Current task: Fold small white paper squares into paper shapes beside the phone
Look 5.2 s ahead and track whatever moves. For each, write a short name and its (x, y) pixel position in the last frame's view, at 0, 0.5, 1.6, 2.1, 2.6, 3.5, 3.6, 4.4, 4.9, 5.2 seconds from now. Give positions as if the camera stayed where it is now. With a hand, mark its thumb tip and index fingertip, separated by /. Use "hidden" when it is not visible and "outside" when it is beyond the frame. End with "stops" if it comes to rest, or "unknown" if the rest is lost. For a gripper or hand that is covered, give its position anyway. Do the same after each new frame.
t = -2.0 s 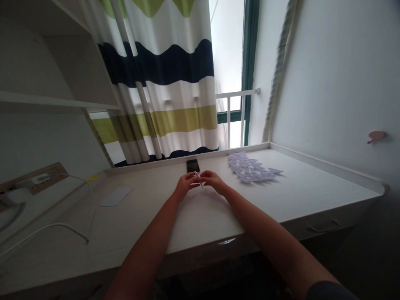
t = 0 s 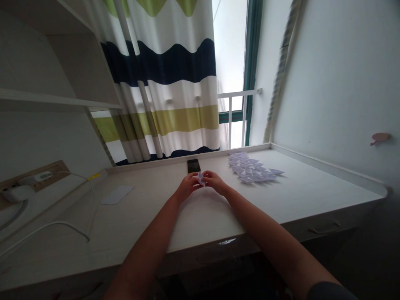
folded white paper boat: (201, 179) (199, 181) (199, 178) (199, 179) (199, 178) (215, 164) (220, 160) (257, 157) (254, 158) (252, 158)
left hand: (200, 178)/(201, 175) (201, 180)/(201, 178) (198, 178)/(200, 176) (198, 178)/(200, 175) (198, 173)/(199, 175) (213, 162)/(211, 163) (218, 158)/(216, 159) (251, 153)/(252, 155) (248, 155)/(248, 157) (247, 150)/(247, 153)
right hand: (200, 178)/(202, 178) (199, 180)/(202, 180) (201, 177)/(202, 177) (201, 178)/(202, 178) (201, 174)/(202, 177) (218, 163)/(219, 163) (223, 159)/(224, 160) (262, 156)/(261, 157) (258, 158)/(257, 159) (259, 154)/(260, 157)

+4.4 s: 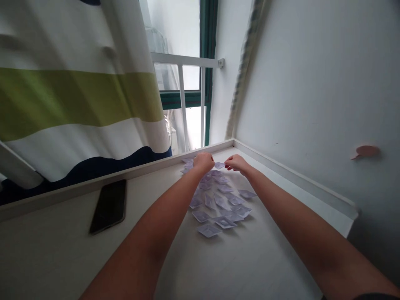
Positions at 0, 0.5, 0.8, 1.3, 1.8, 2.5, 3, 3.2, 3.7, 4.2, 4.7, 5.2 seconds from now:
left hand: (211, 162)/(212, 163) (208, 164)/(208, 164) (206, 158)/(206, 160) (146, 167)/(151, 166) outside outside outside outside outside outside outside outside
right hand: (225, 166)/(224, 167) (220, 167)/(219, 168) (222, 161)/(222, 164) (151, 166)/(151, 169) outside outside outside outside outside outside outside outside

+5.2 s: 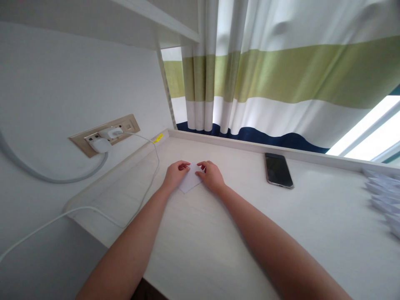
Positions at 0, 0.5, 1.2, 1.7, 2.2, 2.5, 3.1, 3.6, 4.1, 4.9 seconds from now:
white paper square: (191, 178) (194, 176) (199, 170) (200, 170) (200, 170) (212, 170) (302, 195) (312, 224) (308, 223) (307, 237)
stack of white paper squares: (188, 179) (187, 181) (180, 175) (181, 169) (174, 171) (170, 172) stops
left hand: (189, 169)/(191, 165) (188, 170)/(191, 166) (175, 168)/(180, 163) (185, 171)/(187, 168) (187, 163)/(189, 163) (210, 167)/(209, 169) (296, 195)/(286, 195) (308, 231)/(296, 222) (301, 224)/(291, 211) (304, 234)/(303, 201)
right hand: (198, 173)/(197, 167) (200, 168)/(198, 169) (211, 161)/(208, 162) (212, 162)/(209, 162) (211, 161)/(208, 161) (221, 164)/(223, 159) (316, 205)/(322, 208) (323, 234)/(334, 237) (328, 236)/(329, 226) (321, 240)/(315, 227)

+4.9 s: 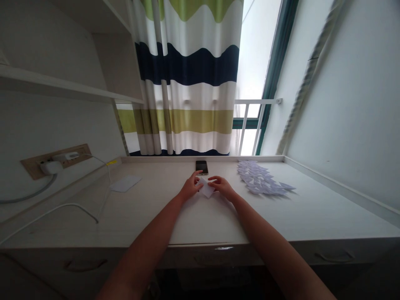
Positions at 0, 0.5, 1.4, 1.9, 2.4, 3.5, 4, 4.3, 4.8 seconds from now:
white paper square: (206, 187) (206, 180) (206, 181) (205, 181) (206, 183) (205, 180) stops
left hand: (203, 185)/(203, 172) (205, 181)/(203, 182) (205, 181)/(204, 182) (204, 181)/(204, 182) (204, 182)/(204, 185) (203, 180)/(202, 184) stops

